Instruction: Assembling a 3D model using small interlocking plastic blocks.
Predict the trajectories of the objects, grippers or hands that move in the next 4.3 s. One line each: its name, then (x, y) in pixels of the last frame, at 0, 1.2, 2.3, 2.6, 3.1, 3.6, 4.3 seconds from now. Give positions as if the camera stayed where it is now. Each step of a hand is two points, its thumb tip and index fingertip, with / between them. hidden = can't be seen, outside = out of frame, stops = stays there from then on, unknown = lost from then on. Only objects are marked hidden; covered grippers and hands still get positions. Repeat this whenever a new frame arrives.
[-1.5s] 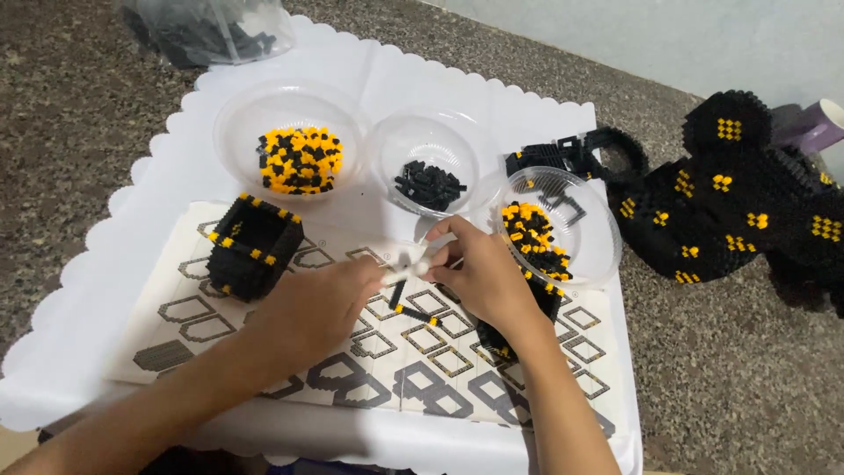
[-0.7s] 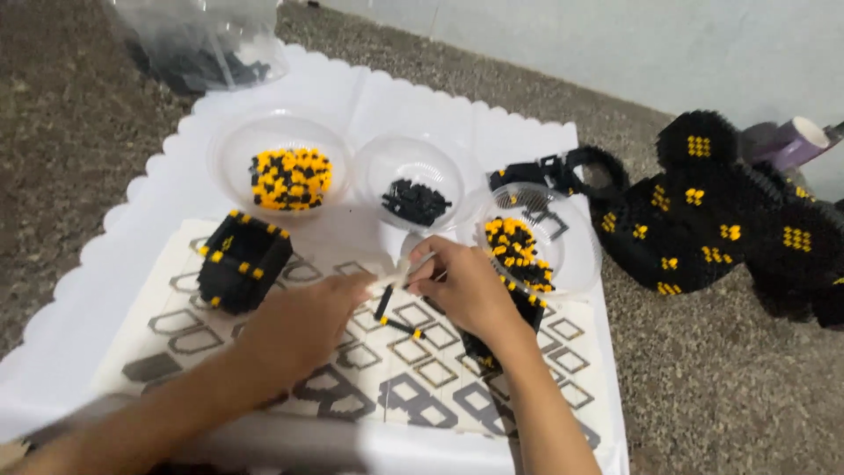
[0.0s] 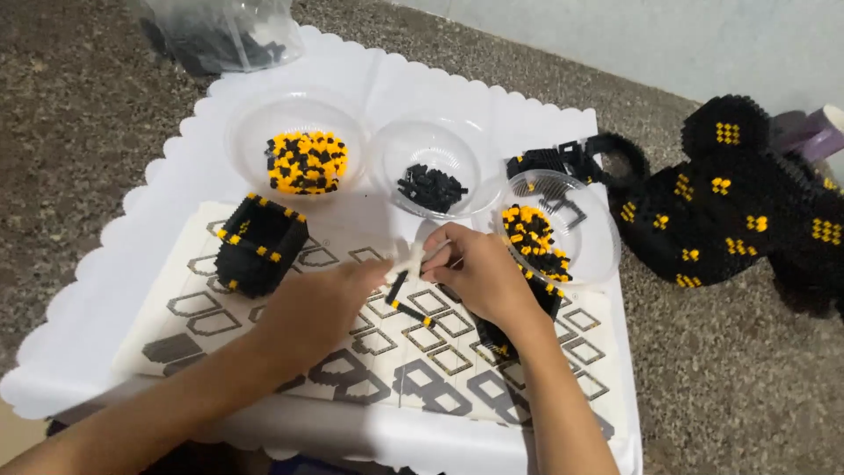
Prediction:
black and yellow block frame: (396, 293) (396, 296) (402, 296) (409, 247) (395, 241) (383, 235) (402, 270)
small white plastic hammer: (407, 264) (409, 263) (392, 255) hidden hidden hidden hidden
left hand: (374, 284)/(388, 277) (380, 282)/(389, 281) (393, 264)/(395, 244) (425, 230)/(428, 224) (407, 216)/(413, 207) (403, 209)/(409, 195) (418, 264)/(429, 246)
right hand: (432, 278)/(421, 254) (433, 278)/(423, 257) (423, 276)/(412, 256) (440, 232)/(450, 210) (435, 225)/(445, 209) (464, 206)/(479, 197) (500, 192)/(511, 187)

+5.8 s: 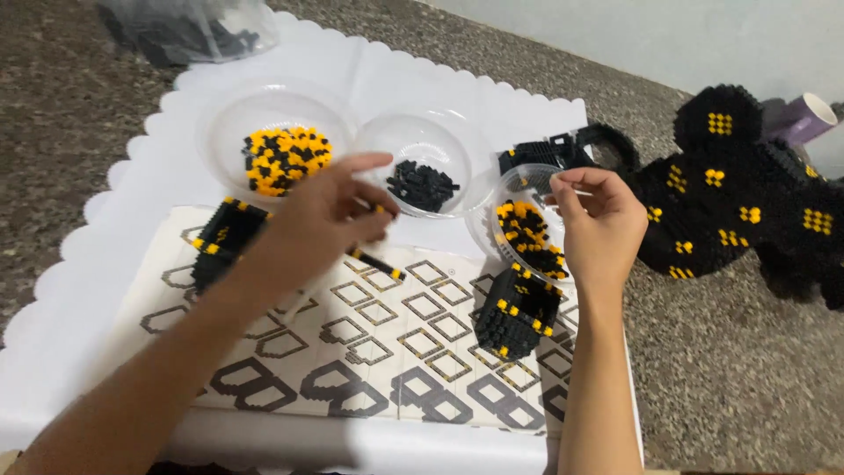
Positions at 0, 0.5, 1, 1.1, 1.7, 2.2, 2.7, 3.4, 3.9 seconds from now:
black and yellow block frame: (365, 245) (357, 249) (367, 284) (368, 282) (367, 281) (366, 270) (372, 260) (380, 250) (388, 252)
small black block strip: hidden hidden hidden hidden hidden hidden (447, 217) (434, 221) (429, 224)
left hand: (387, 222)/(391, 155) (379, 216)/(391, 169) (397, 262)/(409, 223) (400, 259)/(409, 222) (397, 260)/(407, 225) (396, 241)/(402, 213) (397, 242)/(408, 224) (404, 226)/(407, 213) (406, 228)/(412, 217)
right hand: (556, 186)/(560, 178) (489, 194)/(482, 187) (426, 239)/(422, 224) (432, 238)/(423, 223) (429, 247)/(421, 225) (431, 246)/(424, 221) (449, 229)/(461, 195) (441, 234)/(449, 201) (439, 238)/(450, 203)

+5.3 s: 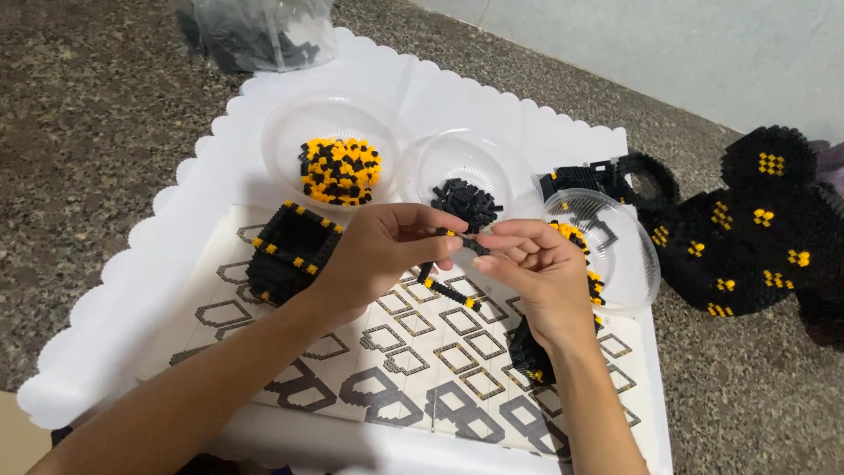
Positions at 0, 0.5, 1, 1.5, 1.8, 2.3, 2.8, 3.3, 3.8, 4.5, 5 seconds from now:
black and yellow block frame: (429, 267) (430, 268) (427, 269) (427, 298) (430, 289) (441, 309) (442, 311) (445, 309) (435, 308) stops
small white plastic hammer: hidden hidden hidden hidden hidden (471, 274) (469, 280) (472, 275) (463, 260) (453, 266) (470, 268)
small black block strip: (475, 244) (475, 245) (473, 246) (459, 287) (460, 283) hidden hidden hidden hidden hidden hidden
left hand: (455, 247)/(460, 229) (455, 251)/(461, 228) (456, 251)/(461, 229) (421, 267)/(424, 257) (397, 261)/(399, 257) (459, 269)/(456, 270) (454, 275)/(451, 282) (462, 272)/(446, 281) (451, 262)/(440, 272) (454, 267)/(419, 271) (459, 277)/(448, 275)
right hand: (481, 266)/(498, 229) (483, 265)/(498, 230) (481, 266)/(495, 231) (469, 300)/(461, 279) (473, 295)/(464, 272) (478, 291)/(462, 269) (475, 294)/(465, 269) (476, 292)/(463, 264) (480, 293)/(464, 268) stops

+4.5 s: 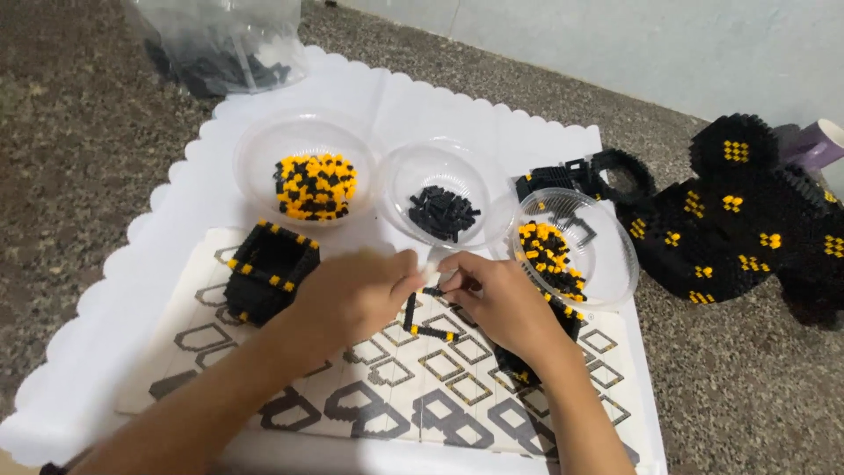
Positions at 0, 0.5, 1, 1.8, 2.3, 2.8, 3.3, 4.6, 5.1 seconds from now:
black and yellow block frame: (411, 313) (414, 316) (415, 314) (410, 308) (417, 302) (413, 297) (413, 291) (409, 281) (408, 280)
small white plastic hammer: (425, 273) (444, 274) (437, 271) (422, 261) hidden hidden hidden hidden hidden
small black block strip: hidden hidden hidden (440, 288) (449, 278) (448, 269) (446, 260) stops
left hand: (425, 274)/(392, 280) (433, 283)/(422, 282) (433, 280)/(419, 283) (407, 268)/(398, 270) (436, 279)/(442, 280) (435, 271)/(444, 267) (432, 264)/(439, 261) (437, 274)/(444, 256) (437, 271)/(441, 257)
right hand: (455, 298)/(439, 277) (456, 295)/(442, 276) (455, 293)/(438, 275) (457, 294)/(443, 279) (469, 283)/(460, 258) (560, 234)/(563, 217) (545, 247)/(540, 234) (478, 261)/(469, 244) (466, 264)/(462, 245)

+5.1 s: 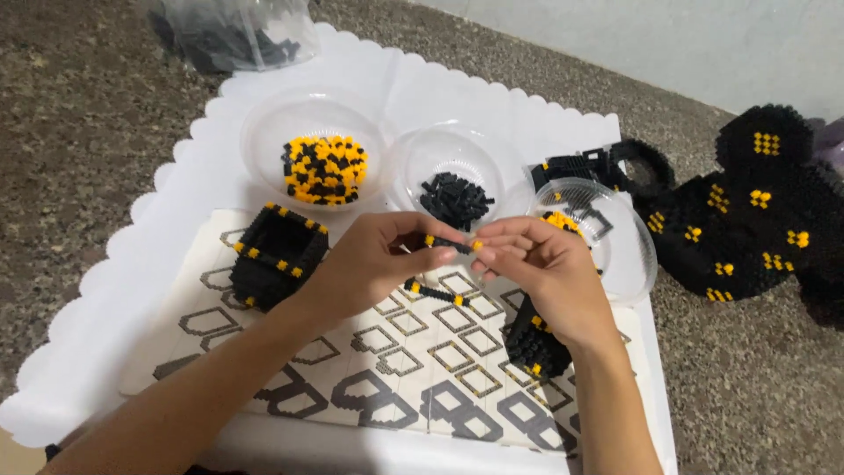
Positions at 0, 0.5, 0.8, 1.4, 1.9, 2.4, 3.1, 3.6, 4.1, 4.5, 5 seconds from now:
small yellow block: (476, 245) (493, 232) (498, 228) (472, 245) (469, 249) (470, 250) (469, 252) (468, 252) (469, 252) (470, 252) (462, 257)
right hand: (482, 254)/(478, 234) (495, 236)/(490, 222) (503, 232)/(494, 219) (486, 252)/(473, 238) (481, 259)/(470, 233) (482, 260)/(474, 233) (482, 261)/(473, 234) (482, 259)/(471, 234) (483, 258)/(474, 233) (482, 258)/(474, 234) (475, 269)/(461, 240)

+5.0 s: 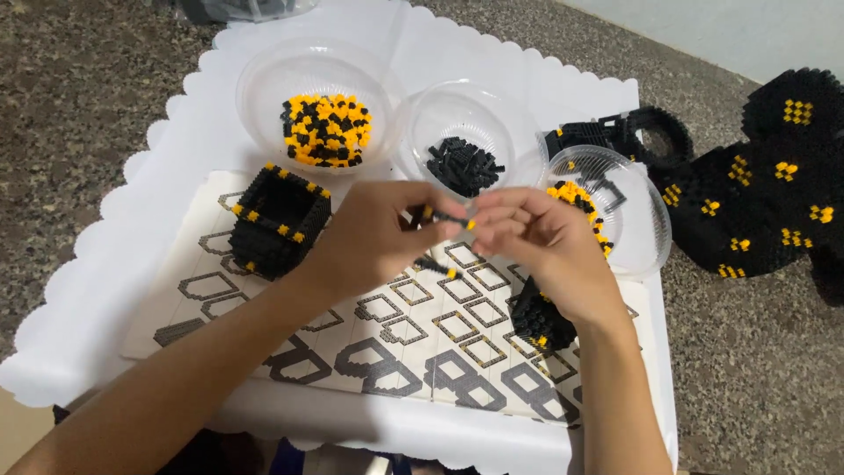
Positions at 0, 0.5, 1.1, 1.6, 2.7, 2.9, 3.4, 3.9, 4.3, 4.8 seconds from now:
black and yellow block frame: (422, 243) (425, 282) (420, 268) (429, 263) (430, 264) (430, 266) (426, 261) (427, 263) (434, 266) (433, 269)
small white plastic hammer: hidden hidden (441, 224) (464, 224) (465, 230) (471, 225) (447, 227) (461, 220) (464, 237) (470, 229)
small black block strip: (452, 219) (449, 260) (449, 250) (451, 244) (452, 248) (452, 249) (451, 245) (451, 246) hidden hidden
small yellow block: (471, 224) (462, 263) (466, 255) (462, 250) stops
left hand: (459, 232)/(467, 219) (459, 256)/(454, 258) (419, 229)/(421, 232) (445, 230)/(444, 229) (448, 225)/(434, 246) (450, 222)/(439, 243) (426, 228)/(432, 232) (438, 228)/(445, 229) (440, 234)/(451, 234) (451, 232)/(452, 233)
right hand: (483, 238)/(469, 206) (466, 273)/(454, 246) (473, 266)/(466, 249) (476, 259)/(471, 247) (478, 260)/(475, 228) (478, 260)/(475, 230) (477, 257)/(470, 233) (476, 258)/(468, 235) (479, 257)/(471, 234) (486, 249)/(468, 231)

